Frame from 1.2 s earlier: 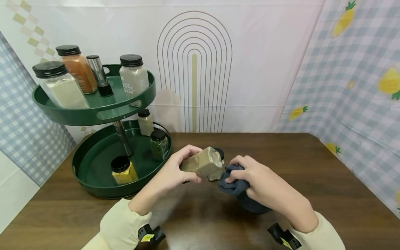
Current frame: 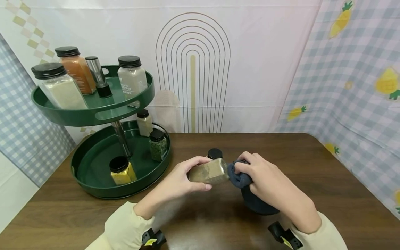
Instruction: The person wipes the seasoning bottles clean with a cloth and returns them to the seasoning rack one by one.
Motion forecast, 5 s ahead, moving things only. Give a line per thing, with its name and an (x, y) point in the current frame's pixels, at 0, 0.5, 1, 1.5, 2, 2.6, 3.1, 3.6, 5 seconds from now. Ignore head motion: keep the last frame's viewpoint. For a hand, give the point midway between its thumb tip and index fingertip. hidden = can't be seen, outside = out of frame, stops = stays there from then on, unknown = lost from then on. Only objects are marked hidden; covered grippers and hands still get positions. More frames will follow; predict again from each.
brown spice jar with black lid: (208, 172) (204, 169) (186, 158) (153, 146) (134, 144) (127, 149) (135, 155) (142, 159) (147, 159)
gray and green cloth: (250, 187) (262, 186) (263, 196) (261, 199) stops
left hand: (214, 173) (210, 169) (191, 156) (159, 135) (145, 133) (135, 138) (145, 149) (150, 156) (155, 147)
right hand: (246, 178) (256, 173) (228, 186) (169, 199) (145, 189) (163, 172) (162, 180) (165, 171) (190, 157)

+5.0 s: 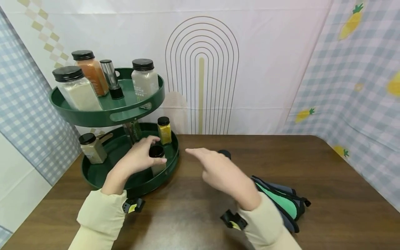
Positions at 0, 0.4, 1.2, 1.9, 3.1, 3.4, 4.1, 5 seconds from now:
cream spice jar with black lid: (225, 155) (225, 155) (222, 166) (218, 162) (222, 167) (218, 166) (222, 167) (221, 169)
gray and green cloth: (277, 201) (277, 201) (266, 200) (258, 161) (264, 171) (250, 172) (263, 172) (248, 174)
left hand: (164, 147) (202, 153) (225, 165) (223, 164) (225, 173) (224, 171) (225, 174) (225, 174)
right hand: (199, 158) (251, 171) (256, 186) (253, 151) (246, 161) (241, 161) stops

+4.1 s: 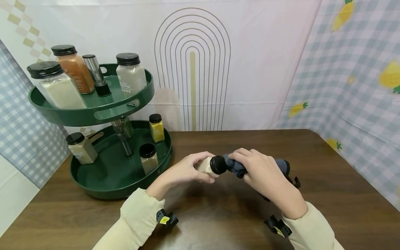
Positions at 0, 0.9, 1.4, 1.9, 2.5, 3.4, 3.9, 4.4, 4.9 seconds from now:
gray and green cloth: (255, 169) (239, 172) (252, 177) (239, 168) (244, 168) (239, 167) (246, 168) (255, 160) (243, 173)
right hand: (237, 162) (235, 161) (239, 170) (235, 157) (237, 166) (236, 162) (241, 168) (246, 153) (236, 157)

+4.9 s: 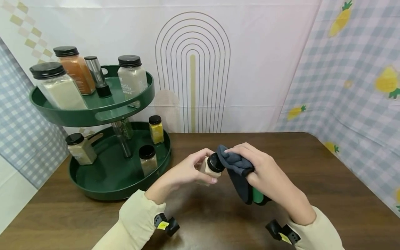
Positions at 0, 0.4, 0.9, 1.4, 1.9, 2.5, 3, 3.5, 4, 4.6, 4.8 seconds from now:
cream spice jar with black lid: (211, 168) (209, 164) (208, 171) (211, 170) (208, 176) (208, 182) (211, 183) (211, 185) (213, 184) (208, 184) (209, 181)
gray and green cloth: (242, 174) (251, 172) (238, 169) (246, 169) (241, 176) (243, 180) (248, 168) (238, 180) (259, 183) (239, 185) (243, 183)
left hand: (219, 170) (216, 165) (219, 166) (220, 166) (218, 172) (217, 181) (218, 184) (221, 185) (221, 186) (218, 182) (217, 181)
right hand: (235, 159) (241, 159) (236, 162) (243, 161) (238, 165) (239, 179) (240, 167) (231, 176) (239, 176) (231, 172) (234, 170)

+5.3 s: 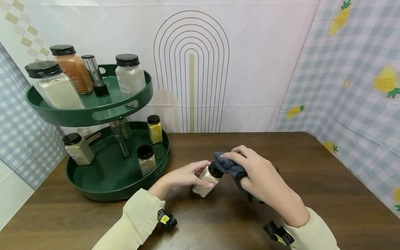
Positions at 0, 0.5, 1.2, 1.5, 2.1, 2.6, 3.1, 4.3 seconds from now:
cream spice jar with black lid: (208, 179) (204, 174) (207, 168) (206, 168) (211, 168) (212, 169) (214, 166) (213, 170)
gray and green cloth: (240, 175) (234, 168) (244, 163) (231, 169) (243, 173) (236, 175) (240, 175) (234, 172)
left hand: (216, 177) (216, 168) (215, 168) (215, 171) (219, 171) (218, 166) (217, 161) (218, 164)

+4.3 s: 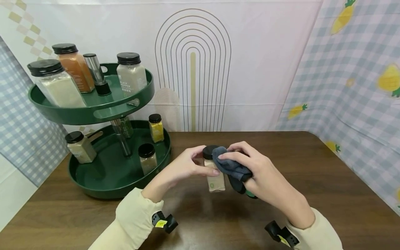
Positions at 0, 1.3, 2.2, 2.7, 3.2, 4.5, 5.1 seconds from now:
cream spice jar with black lid: (214, 169) (211, 162) (210, 154) (214, 166) (214, 161) (212, 166) (205, 156)
gray and green cloth: (235, 171) (236, 167) (256, 195) (238, 171) (241, 175) (234, 169) (234, 197)
left hand: (219, 163) (214, 159) (209, 146) (218, 156) (216, 151) (214, 152) (207, 144)
right hand: (229, 163) (232, 158) (241, 173) (233, 152) (233, 156) (229, 161) (231, 190)

